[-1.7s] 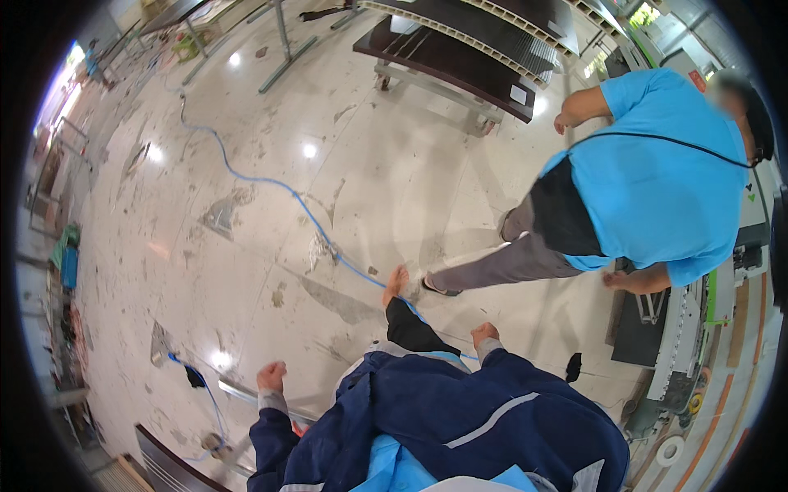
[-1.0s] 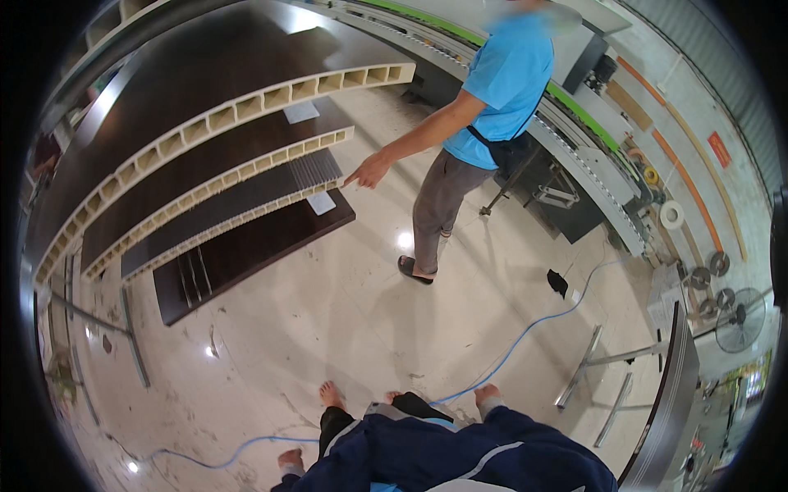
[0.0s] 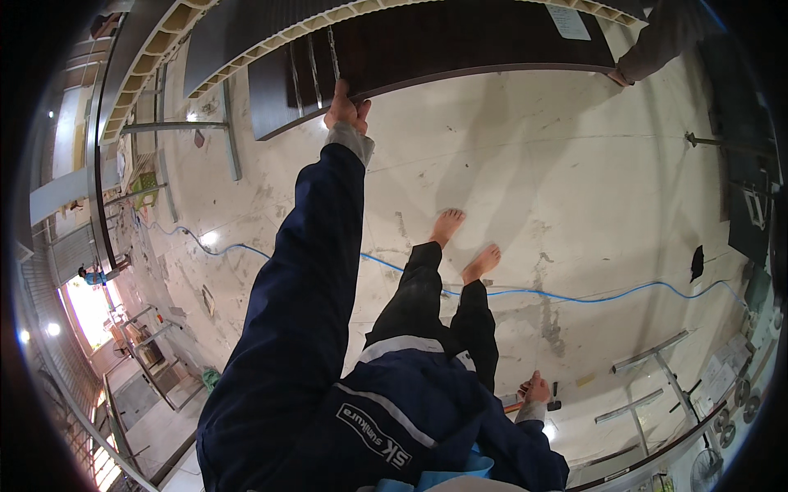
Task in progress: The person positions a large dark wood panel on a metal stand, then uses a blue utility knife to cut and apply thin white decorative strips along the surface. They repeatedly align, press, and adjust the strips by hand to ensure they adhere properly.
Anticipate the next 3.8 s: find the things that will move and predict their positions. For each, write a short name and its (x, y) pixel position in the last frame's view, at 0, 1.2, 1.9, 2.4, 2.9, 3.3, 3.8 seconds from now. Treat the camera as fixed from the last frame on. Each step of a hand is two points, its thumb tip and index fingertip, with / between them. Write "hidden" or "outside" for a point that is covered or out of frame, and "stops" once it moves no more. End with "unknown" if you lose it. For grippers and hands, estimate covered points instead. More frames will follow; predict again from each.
dark wood door panel with three white stripes: (640, 465) (640, 465) (640, 465) (640, 465) (640, 465) outside outside
left hand: (338, 81)/(342, 88) (374, 77)/(340, 42) (441, 283)/(436, 270) (480, 306)/(483, 293) (540, 435)/(543, 427) (525, 489)/(523, 474) outside/(519, 477)
right hand: (539, 369)/(531, 380) (506, 349)/(499, 358) (446, 383)/(442, 383) (392, 423)/(387, 421) (384, 462)/(382, 457) (365, 486)/(366, 477) (380, 489)/(380, 476)

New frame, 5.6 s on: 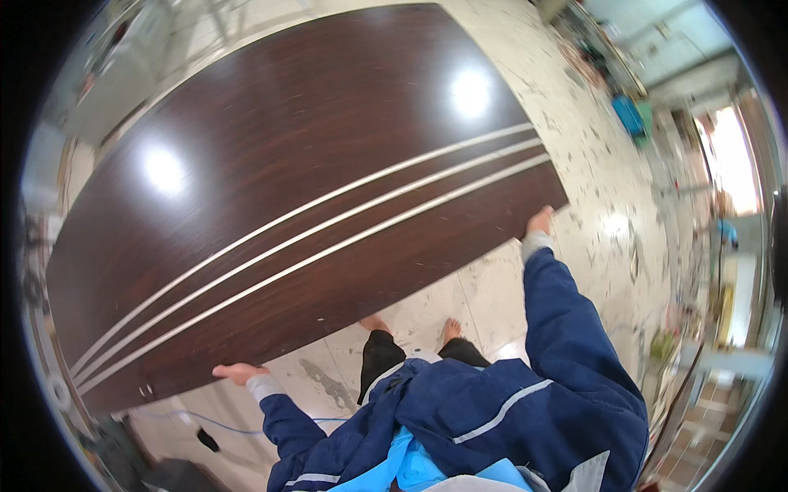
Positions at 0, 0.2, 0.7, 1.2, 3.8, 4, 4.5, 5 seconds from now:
dark wood door panel with three white stripes: (289, 178) (349, 156) (454, 127) (540, 119) stops
blue air blow gun with hose: (509, 187) (509, 187) (509, 187) (509, 187) (582, 103) (568, 112) (450, 131) (571, 102)
left hand: (212, 369)/(223, 353) (197, 359)/(214, 365) (433, 205)/(392, 200) (512, 172)/(487, 155) (522, 125)/(495, 113) (522, 148)/(496, 139) (486, 182)/(456, 203) (482, 181)/(451, 203)
right hand: (539, 208)/(533, 218) (530, 205)/(507, 214) (515, 247)/(510, 255) (557, 212)/(557, 218) (601, 115)/(586, 116) (585, 113)/(569, 112) (471, 128)/(458, 135) (588, 105)/(574, 105)

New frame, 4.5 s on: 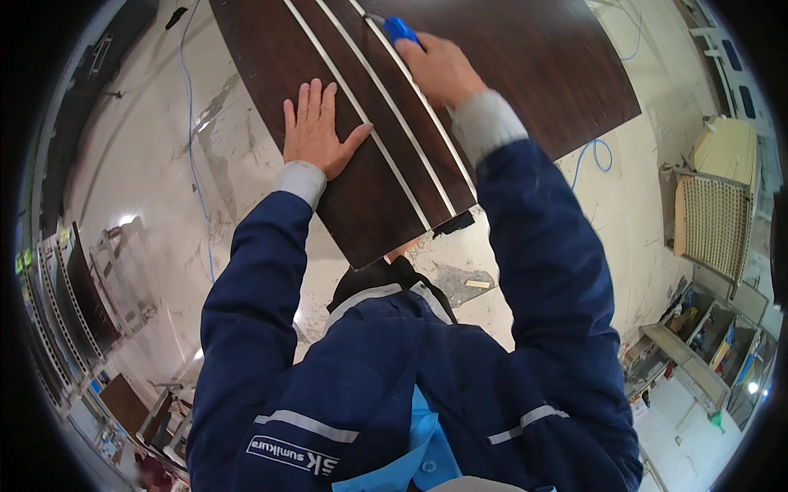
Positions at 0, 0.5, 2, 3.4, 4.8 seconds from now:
blue air blow gun with hose: (400, 33) (533, 289) (371, 74) (379, 24) outside
right hand: (410, 52)/(409, 59) (532, 309)/(529, 288) (356, 77)/(366, 95) (388, 23)/(380, 57) outside/(374, 20)

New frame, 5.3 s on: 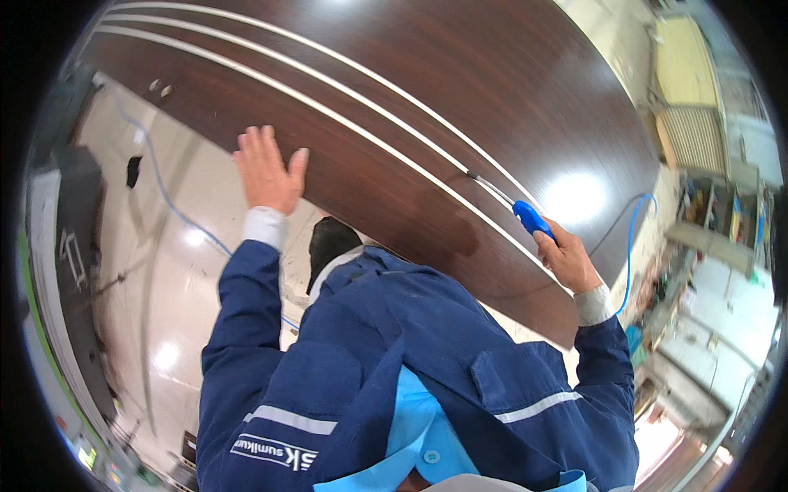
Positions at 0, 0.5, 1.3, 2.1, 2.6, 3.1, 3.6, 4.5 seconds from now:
blue air blow gun with hose: (531, 219) (260, 24) outside (148, 19) hidden (119, 18) (132, 3) (137, 7)
left hand: (300, 149)/(263, 124) (290, 161)/(268, 137) (275, 312)/(277, 320) (139, 196)/(144, 206) (121, 195)/(124, 204) unknown
right hand: (536, 233)/(532, 222) (260, 25)/(278, 21) outside/(222, 2) (142, 22)/(157, 15) unknown

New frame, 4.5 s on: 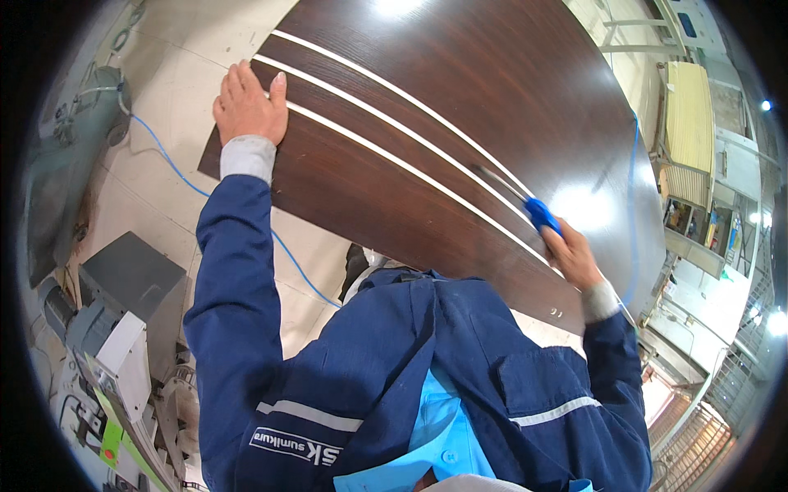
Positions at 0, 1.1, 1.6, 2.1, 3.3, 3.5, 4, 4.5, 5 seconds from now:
blue air blow gun with hose: (540, 215) (540, 352) (561, 373) (574, 371) (587, 374) (586, 357) (573, 313) (576, 299) (576, 299)
left hand: (279, 76)/(242, 61) (535, 301)/(554, 280) (584, 301)/(597, 283) (602, 310)/(610, 302) (643, 298)/(648, 300) (637, 307)/(646, 301) (632, 320)/(635, 310) (630, 314)/(635, 304) (554, 370)/(551, 366)
right hand: (546, 230)/(539, 221) (563, 370)/(556, 362) (564, 387)/(556, 384) (581, 383)/(577, 378) (593, 368)/(593, 369) (587, 351)/(587, 353) (571, 318)/(570, 318) (561, 319)/(560, 318) (574, 344)/(574, 345)

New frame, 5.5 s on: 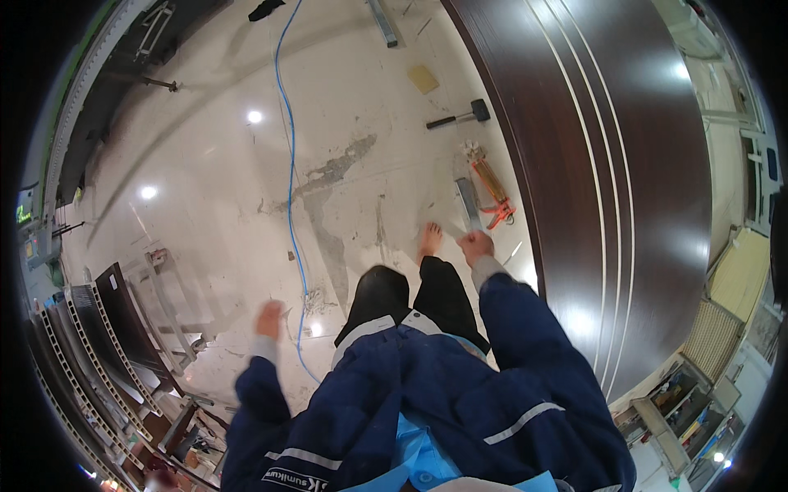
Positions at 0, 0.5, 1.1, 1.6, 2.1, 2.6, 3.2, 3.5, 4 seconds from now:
thin flat metal blade: hidden (401, 8) (406, 17) (409, 24) outside hidden hidden hidden hidden
left hand: (277, 306)/(279, 302) (320, 178)/(323, 192) (312, 91)/(308, 93) (315, 87)/(314, 91) (281, 53)/(278, 57) outside outside unknown
right hand: (456, 240)/(465, 241) (426, 93)/(432, 107) (434, 55)/(438, 60) (427, 74)/(431, 77) outside outside outside outside outside

